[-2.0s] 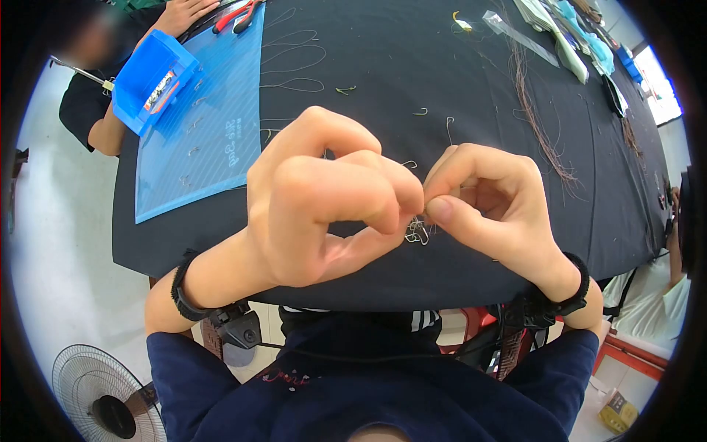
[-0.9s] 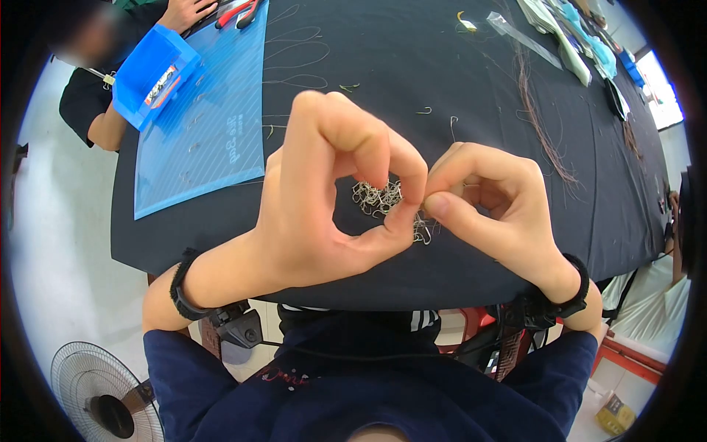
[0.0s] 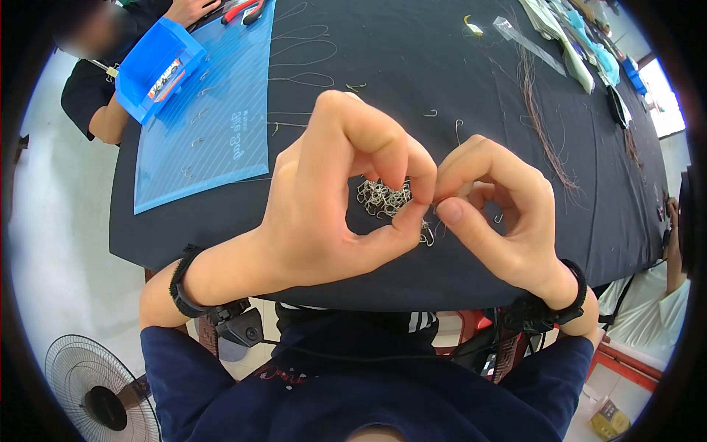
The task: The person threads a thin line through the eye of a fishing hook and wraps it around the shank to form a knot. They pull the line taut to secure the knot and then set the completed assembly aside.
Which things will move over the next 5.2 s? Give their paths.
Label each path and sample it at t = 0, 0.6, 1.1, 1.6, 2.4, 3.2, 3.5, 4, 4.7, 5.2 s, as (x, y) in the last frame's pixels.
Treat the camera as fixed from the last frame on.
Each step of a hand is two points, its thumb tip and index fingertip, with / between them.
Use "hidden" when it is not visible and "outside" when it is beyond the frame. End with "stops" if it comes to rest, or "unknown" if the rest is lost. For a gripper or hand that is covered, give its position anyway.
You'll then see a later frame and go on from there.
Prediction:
small fishing hook with thin line: (435, 204) (433, 204) (433, 208) (442, 207) (442, 217) (442, 209) (448, 208) (446, 213) (444, 209) (445, 203)
left hand: (404, 201)/(385, 166) (403, 200)/(378, 157) (406, 202)/(386, 160) (419, 210)/(398, 146) (416, 208)/(420, 170) (416, 204)/(422, 170) (417, 200)/(422, 167) (420, 206)/(422, 174) (416, 198)/(429, 188) (416, 195)/(425, 173)
right hand: (444, 207)/(444, 198) (442, 198)/(440, 196) (439, 208)/(439, 203) (449, 210)/(444, 201) (447, 212)/(442, 206) (451, 206)/(445, 201) (462, 207)/(455, 197) (451, 212)/(452, 204) (452, 208)/(450, 203) (457, 204)/(455, 197)

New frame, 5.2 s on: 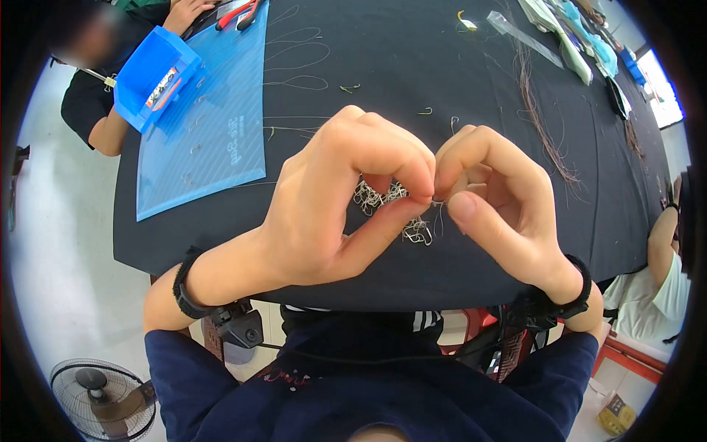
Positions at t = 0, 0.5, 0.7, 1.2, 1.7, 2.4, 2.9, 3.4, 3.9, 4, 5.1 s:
left hand: (408, 195)/(412, 173) (415, 197)/(418, 177) (412, 195)/(416, 173) (410, 195)/(421, 186) (406, 193)/(408, 172) (404, 211)/(421, 189) (399, 205)/(412, 164) (401, 203)/(421, 172) (399, 204)/(411, 198) (400, 203)/(410, 206) (407, 205)/(415, 221)
right hand: (450, 203)/(449, 195) (449, 207)/(445, 199) (448, 200)/(445, 195) (445, 206)/(444, 201) (449, 203)/(446, 199) (451, 199)/(450, 196) (454, 216)/(449, 201) (455, 215)/(450, 201) (450, 216)/(451, 205) (446, 216)/(449, 208) (445, 215)/(446, 207)

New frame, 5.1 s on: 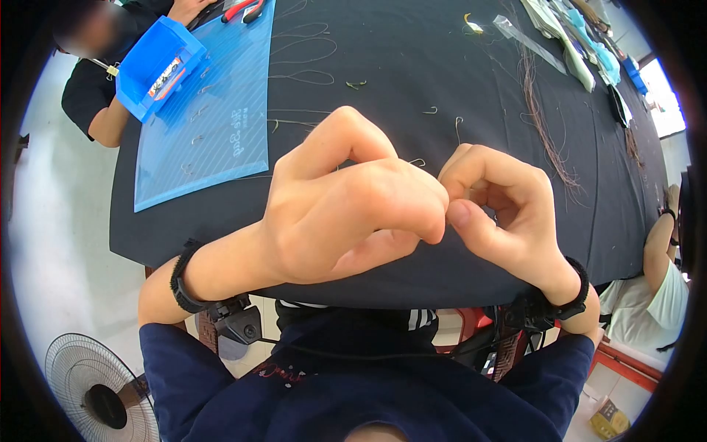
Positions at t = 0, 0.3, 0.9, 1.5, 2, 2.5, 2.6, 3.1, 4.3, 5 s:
left hand: (413, 201)/(426, 216) (407, 204)/(430, 214) (406, 191)/(427, 215) (401, 194)/(419, 224) (394, 196)/(417, 223) (407, 196)/(430, 191) (406, 196)/(431, 186) (403, 194)/(425, 169) (430, 201)/(399, 158) (420, 191)/(392, 163)
right hand: (450, 213)/(451, 205) (463, 209)/(481, 187) (454, 219)/(486, 201) (451, 223)/(492, 205) (451, 219)/(494, 201) (455, 211)/(498, 204) (456, 214)/(498, 208) (455, 211)/(500, 211) (455, 215)/(500, 199) (461, 208)/(503, 202)

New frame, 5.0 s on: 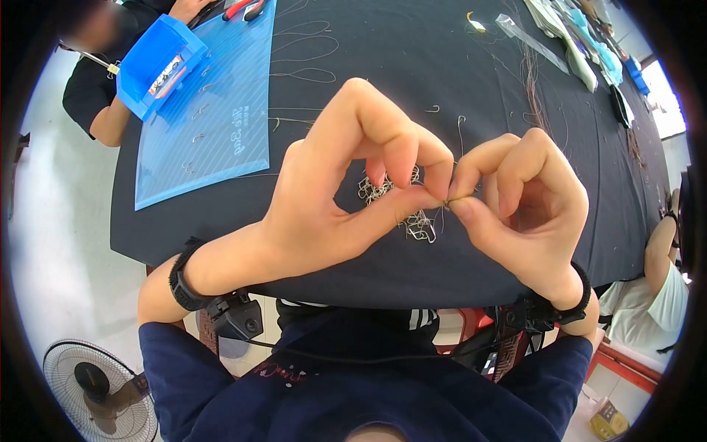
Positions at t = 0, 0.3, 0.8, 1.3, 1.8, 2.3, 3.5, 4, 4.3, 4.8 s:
left hand: (422, 190)/(394, 162) (422, 190)/(394, 164) (416, 186)/(399, 186) (418, 185)/(399, 181) (419, 183)/(395, 181) (419, 184)/(396, 189) stops
right hand: (464, 208)/(506, 203) (462, 211)/(503, 203) (455, 208)/(500, 195) (455, 205)/(503, 190) (464, 196)/(505, 194) (457, 205)/(499, 199) (463, 198)/(514, 197) (464, 203)/(504, 214) (466, 198)/(505, 209) (460, 197)/(494, 218)

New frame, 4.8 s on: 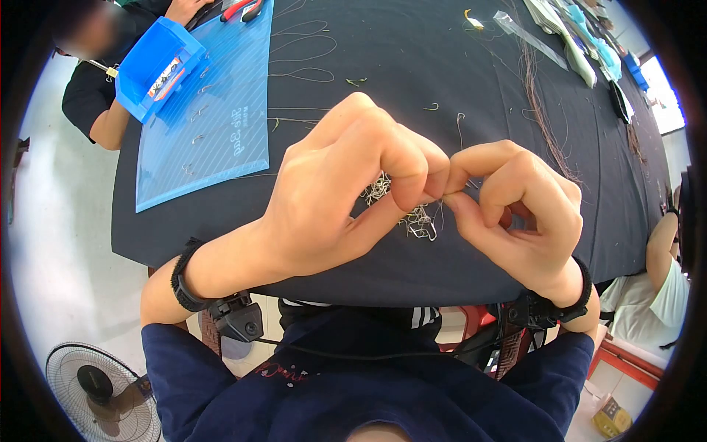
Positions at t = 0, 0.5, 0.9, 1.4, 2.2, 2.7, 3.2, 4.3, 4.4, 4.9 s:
left hand: (419, 186)/(401, 186) (418, 184)/(400, 185) (418, 183)/(400, 186) (414, 180)/(399, 183) (410, 191)/(410, 171) (407, 187)/(408, 187) (413, 184)/(407, 190) (412, 185)/(405, 192) stops

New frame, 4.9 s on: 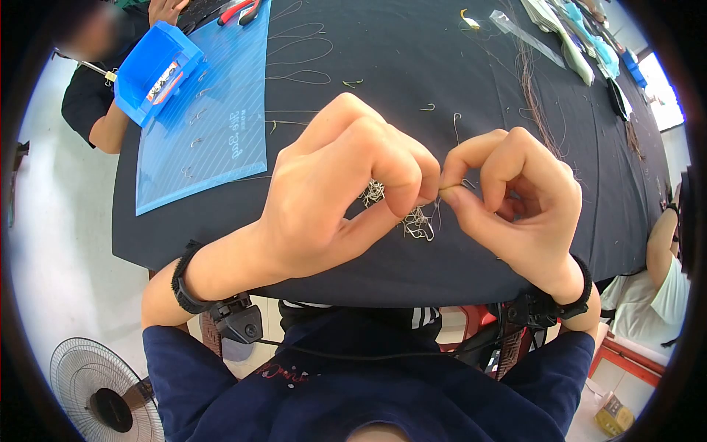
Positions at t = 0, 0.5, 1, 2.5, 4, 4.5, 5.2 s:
left hand: (408, 187)/(395, 192) (408, 184)/(396, 193) (405, 184)/(396, 190) (403, 184)/(408, 188) (406, 187)/(414, 183) stops

